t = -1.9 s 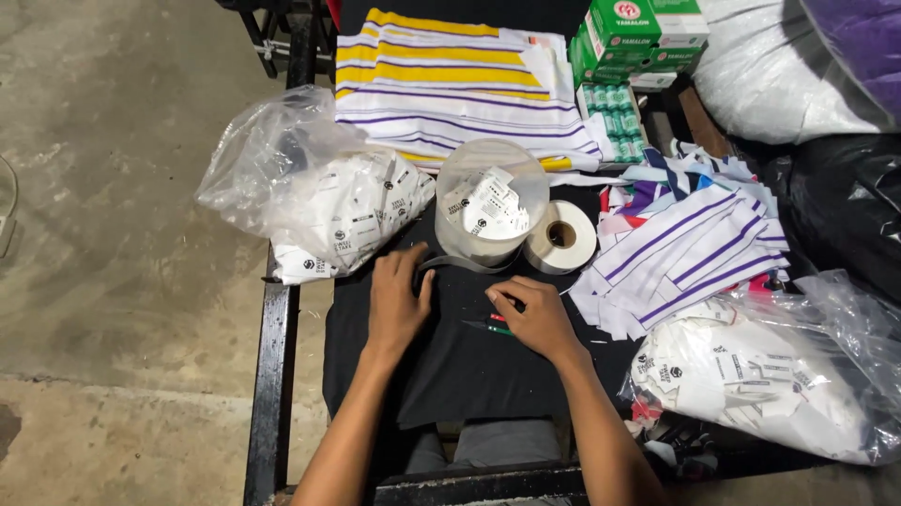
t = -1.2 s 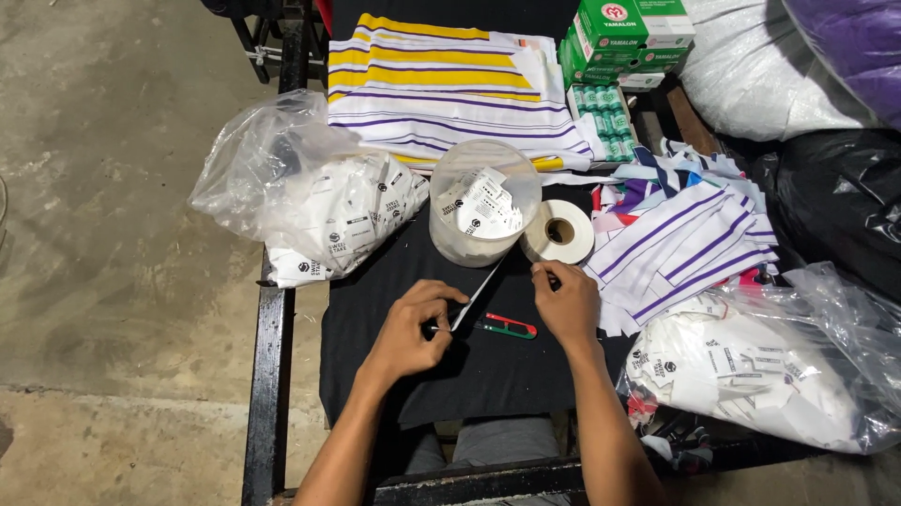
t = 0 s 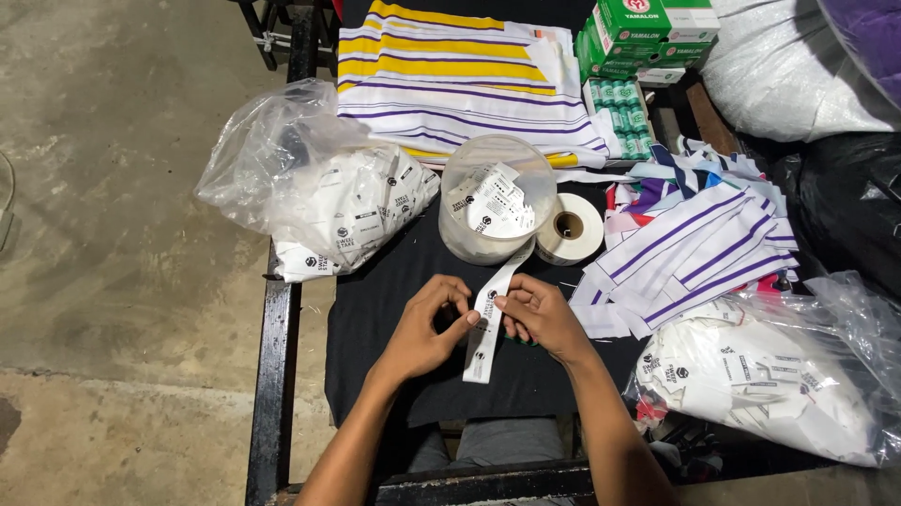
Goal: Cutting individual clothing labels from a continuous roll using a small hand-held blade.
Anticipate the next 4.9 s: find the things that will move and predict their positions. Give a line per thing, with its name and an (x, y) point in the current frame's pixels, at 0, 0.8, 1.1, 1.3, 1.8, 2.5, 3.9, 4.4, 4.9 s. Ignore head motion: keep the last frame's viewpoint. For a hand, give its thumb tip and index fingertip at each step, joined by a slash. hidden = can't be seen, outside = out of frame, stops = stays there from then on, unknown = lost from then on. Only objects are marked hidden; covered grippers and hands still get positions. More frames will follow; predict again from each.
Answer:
red and green thread snips: hidden (507, 323) (508, 315) (516, 299) (507, 308) (501, 313) hidden hidden hidden
white printed clothing label: (480, 354) (469, 340) stops
left hand: (476, 318)/(464, 317) (471, 324)/(477, 301) (470, 317)/(472, 299) (472, 323)/(474, 301) (474, 322)/(477, 301) (481, 327)/(486, 305) stops
right hand: (496, 301)/(491, 297) (488, 324)/(492, 307) (500, 321)/(498, 312) (513, 312)/(508, 306) (510, 311)/(498, 307) (498, 314)/(484, 310) stops

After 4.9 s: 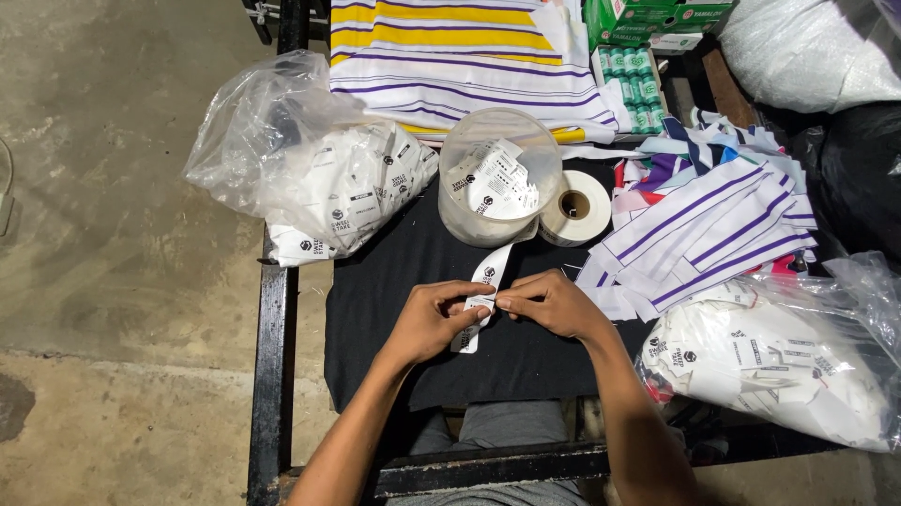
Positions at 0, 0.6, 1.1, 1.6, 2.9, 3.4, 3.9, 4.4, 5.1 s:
white printed clothing label: (470, 326) (471, 325) (470, 326) (470, 326) (469, 328) (469, 328) (468, 329) (455, 323) (472, 307)
left hand: (484, 314)/(491, 291) (485, 314)/(492, 290) (484, 315)/(491, 290) (484, 316)/(490, 292) (488, 315)/(496, 289) (489, 317)/(496, 291) (489, 318)/(496, 290) (469, 311)/(467, 257) (485, 293)/(486, 284)
right hand: (502, 302)/(484, 296) (500, 302)/(484, 297) (498, 301)/(482, 296) (495, 302)/(481, 297) (491, 303)/(482, 313) (491, 303)/(484, 313) (491, 303)/(485, 316) (499, 303)/(488, 288) (483, 301)/(475, 289)

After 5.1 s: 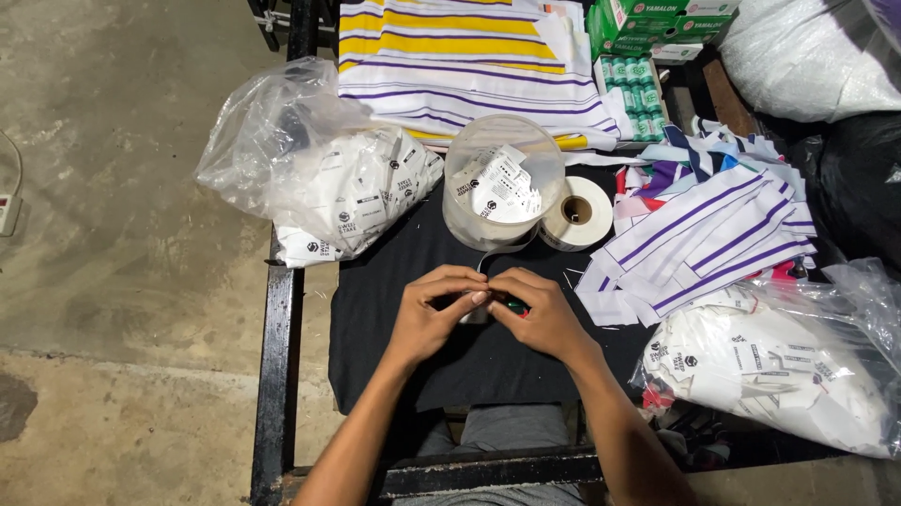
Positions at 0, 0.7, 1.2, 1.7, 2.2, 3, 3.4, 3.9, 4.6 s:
white printed clothing label: (474, 309) (504, 183) hidden hidden hidden hidden hidden hidden hidden
left hand: (487, 296)/(488, 286) (499, 196)/(506, 179) (480, 182)/(497, 173) (513, 172)/(527, 160) (486, 283)/(470, 262) (463, 318)/(452, 329) (465, 323)/(452, 337) (471, 333)/(450, 344) (485, 310)/(474, 292)
right hand: (485, 303)/(478, 291) (514, 271)/(511, 276) (511, 274)/(506, 276) (513, 274)/(515, 280) (542, 255)/(532, 261) (603, 243)/(592, 249) (541, 257)/(542, 261) (503, 307)/(499, 328) (494, 298)/(486, 300)

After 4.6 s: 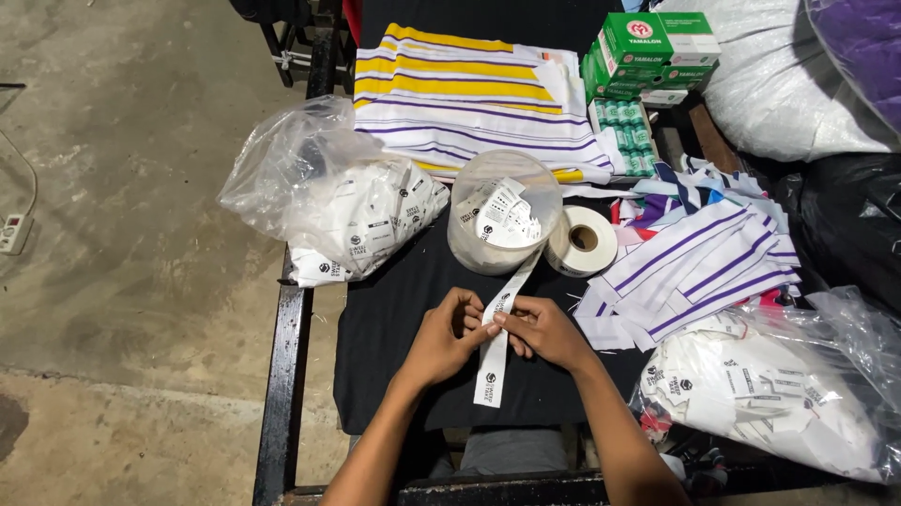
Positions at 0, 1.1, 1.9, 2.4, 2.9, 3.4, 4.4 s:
red and green thread snips: hidden (526, 328) (534, 308) (525, 313) (521, 313) (515, 321) (512, 314)
white printed clothing label: (490, 374) (476, 361) stops
left hand: (489, 330)/(478, 312) (483, 329)/(489, 312) (493, 332)/(497, 315) (489, 333)/(493, 311) (488, 329)/(490, 309) (491, 331)/(494, 299) (492, 335)/(499, 296)
right hand: (497, 318)/(490, 320) (528, 336)/(527, 329) (531, 316)/(519, 306) (524, 313)/(508, 314) (525, 308)/(511, 313) (516, 323)/(503, 321) (515, 318)/(500, 312)

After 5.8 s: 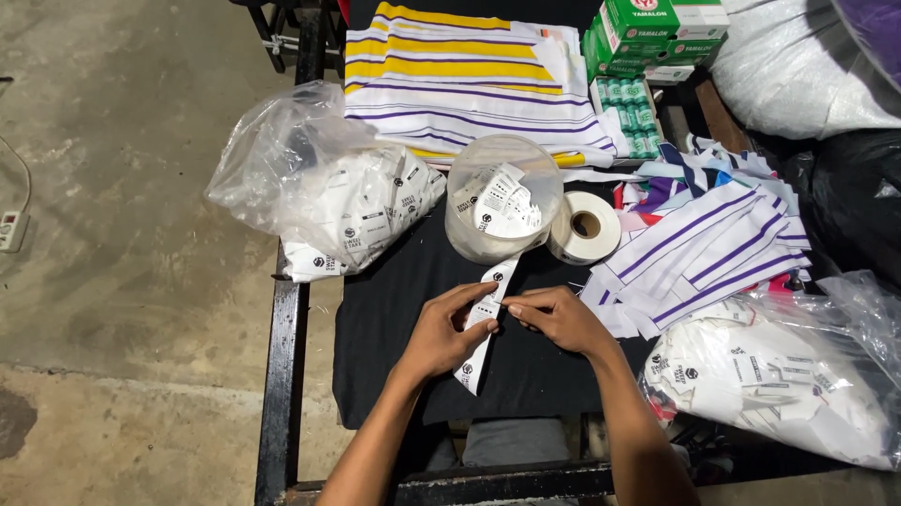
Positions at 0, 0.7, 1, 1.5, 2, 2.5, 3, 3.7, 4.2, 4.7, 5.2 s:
red and green thread snips: (507, 305) (507, 306) (509, 305) (508, 305) (508, 305) (507, 306) (507, 306) (510, 308) (508, 306) (533, 305) (520, 324)
white printed clothing label: (473, 351) (475, 352) (476, 350) (475, 351) (475, 351) (475, 352) (476, 352) (477, 352) (476, 352) (474, 351) (466, 325)
left hand: (494, 327)/(497, 288) (492, 329)/(499, 289) (494, 329)/(501, 290) (495, 327)/(500, 289) (495, 327)/(502, 289) (496, 331)/(502, 292) (496, 331)/(502, 290) (498, 332)/(503, 292) (499, 334)/(504, 293) (492, 332)/(490, 278) (480, 312)/(473, 268)
right hand: (513, 308)/(495, 301) (511, 308)/(494, 304) (510, 307)/(493, 301) (509, 307)/(493, 306) (508, 307)/(491, 303) (506, 308)/(491, 311) (505, 306)/(492, 316) (503, 308)/(487, 302) (499, 307)/(486, 311) (513, 311)/(503, 296) (505, 325)/(499, 319)

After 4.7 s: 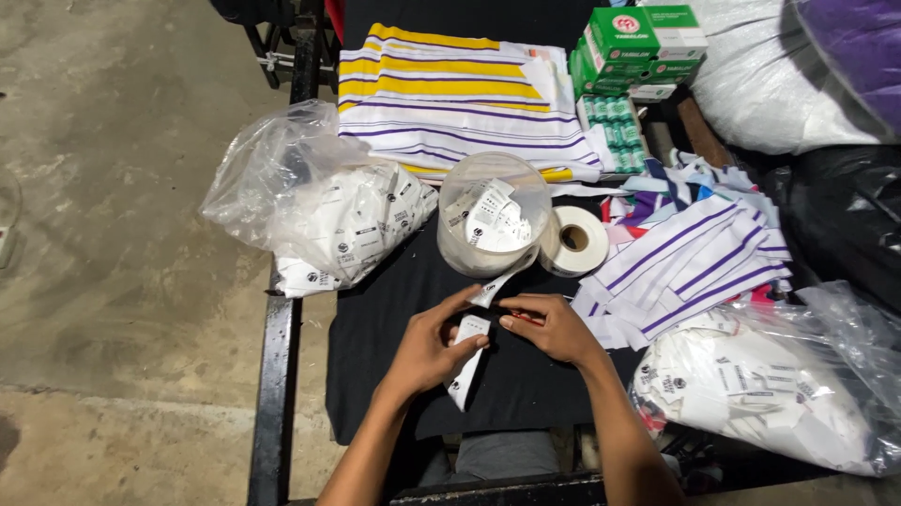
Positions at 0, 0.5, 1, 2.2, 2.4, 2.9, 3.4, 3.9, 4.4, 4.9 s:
red and green thread snips: (524, 316) (511, 334) hidden (515, 342) stops
roll of white label tape: (573, 240) (573, 240) (573, 240) (573, 240) (573, 240) (586, 248) (593, 245) (576, 253) (581, 243) (583, 245)
white printed clothing label: (466, 363) (457, 336) (472, 352) (486, 225) (483, 210) hidden hidden hidden hidden hidden
left hand: (483, 343)/(481, 290) (471, 323)/(464, 280) (486, 339)/(482, 279) (472, 312)/(465, 295) (462, 311)/(458, 309) (466, 319)/(460, 320) (468, 324)/(462, 326) (468, 328)/(463, 329) (467, 352)/(457, 358) (465, 342)/(456, 349)
right hand: (504, 322)/(494, 307) (497, 336)/(491, 330) (484, 327)/(475, 320) (479, 223)/(480, 228) (486, 191)/(480, 189) (483, 207)/(478, 186) (476, 207)/(463, 199) (549, 281)/(553, 258) (554, 279)/(561, 261) (528, 293)/(531, 279)

